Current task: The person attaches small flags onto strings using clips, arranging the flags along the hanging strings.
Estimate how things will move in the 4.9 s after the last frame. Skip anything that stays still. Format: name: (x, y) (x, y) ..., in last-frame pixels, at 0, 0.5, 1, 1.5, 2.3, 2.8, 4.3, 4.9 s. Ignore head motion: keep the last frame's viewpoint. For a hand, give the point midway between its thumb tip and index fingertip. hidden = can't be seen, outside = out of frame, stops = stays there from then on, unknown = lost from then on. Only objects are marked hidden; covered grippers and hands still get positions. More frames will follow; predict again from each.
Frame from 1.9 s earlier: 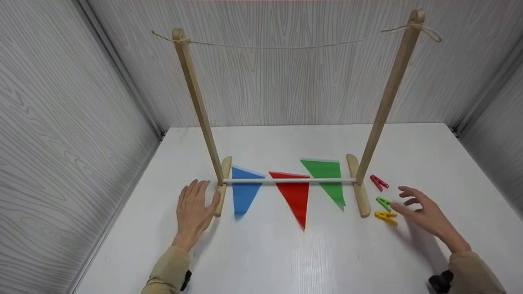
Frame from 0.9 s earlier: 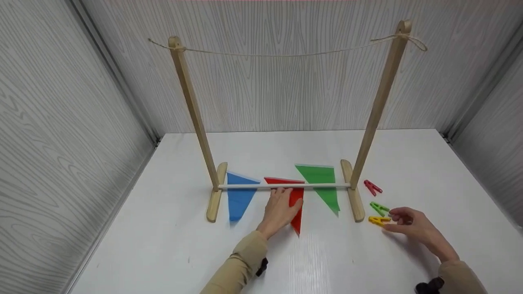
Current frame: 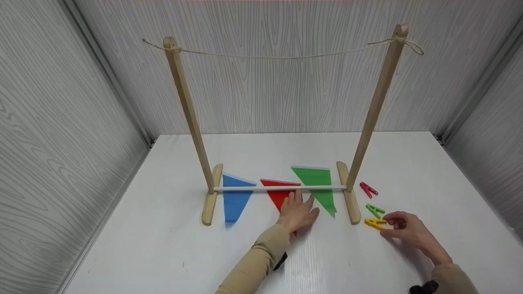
green triangular flag: (319, 183) (319, 183) (321, 186) (319, 196) (323, 202) (330, 213) (336, 218) (337, 215)
yellow clothespin: (375, 223) (375, 223) (375, 223) (375, 223) (375, 221) (375, 221) (380, 214) (380, 211)
right hand: (377, 221) (377, 221) (378, 222) (378, 221) (378, 220) (378, 219) (382, 213) (381, 209)

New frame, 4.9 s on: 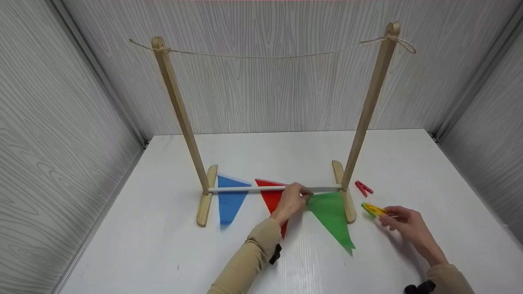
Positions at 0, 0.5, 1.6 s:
green triangular flag: (333, 215) (325, 205) (312, 179)
yellow clothespin: (375, 210) (377, 206) (382, 184)
left hand: (306, 192) (302, 182) (283, 168)
right hand: (376, 208) (377, 203) (385, 182)

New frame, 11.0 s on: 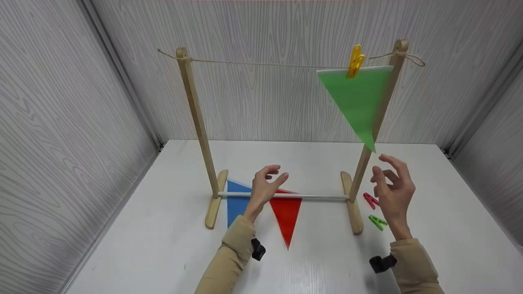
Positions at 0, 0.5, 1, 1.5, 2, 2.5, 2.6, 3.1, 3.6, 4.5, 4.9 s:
red triangular flag: (285, 212) (285, 212) (285, 212) (285, 212) (285, 212) (285, 212) (286, 212) (286, 214) (287, 216) (284, 220) (295, 225)
left hand: (280, 168) (270, 188) (268, 198) (271, 201) (270, 203) (271, 203) (272, 204) (271, 205) (274, 201) (274, 206) (275, 207)
right hand: (375, 159) (380, 187) (382, 200) (379, 209) (378, 214) (379, 215) (379, 215) (379, 217) stops

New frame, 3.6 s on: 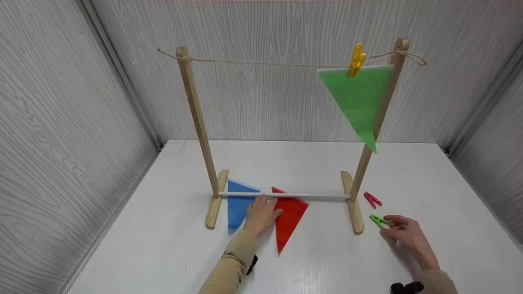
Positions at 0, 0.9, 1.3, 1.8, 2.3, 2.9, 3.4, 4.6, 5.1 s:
red triangular flag: (288, 216) (284, 220) (296, 224) (299, 225) (301, 217) (301, 216) (297, 214) (279, 190) (279, 181)
green clothespin: (379, 221) (379, 220) (379, 221) (379, 220) (378, 221) (379, 220) (378, 216) (368, 199) (363, 188)
left hand: (275, 201) (274, 205) (276, 207) (270, 201) (268, 203) (270, 200) (267, 190) (266, 175) (265, 165)
right hand: (379, 219) (379, 221) (379, 221) (379, 221) (379, 220) (380, 219) (378, 215) (367, 196) (363, 185)

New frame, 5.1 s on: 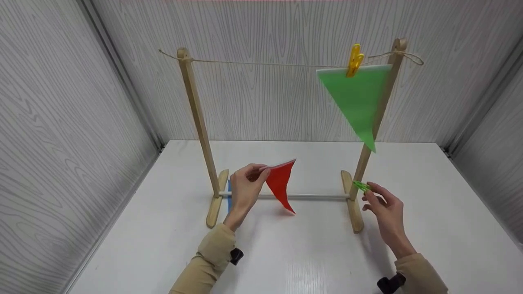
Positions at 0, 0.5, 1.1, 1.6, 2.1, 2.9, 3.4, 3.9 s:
red triangular flag: (279, 180) (278, 171) (273, 161) (273, 153) (275, 143) (279, 127) (281, 124) (286, 116)
green clothespin: (362, 187) (350, 174) (331, 151) (317, 131) (314, 111) (311, 87) (311, 75) (306, 67)
left hand: (265, 164) (260, 156) (252, 143) (250, 132) (252, 120) (254, 102) (259, 95) (259, 89)
right hand: (362, 184) (353, 173) (334, 148) (321, 128) (316, 108) (311, 81) (311, 68) (305, 58)

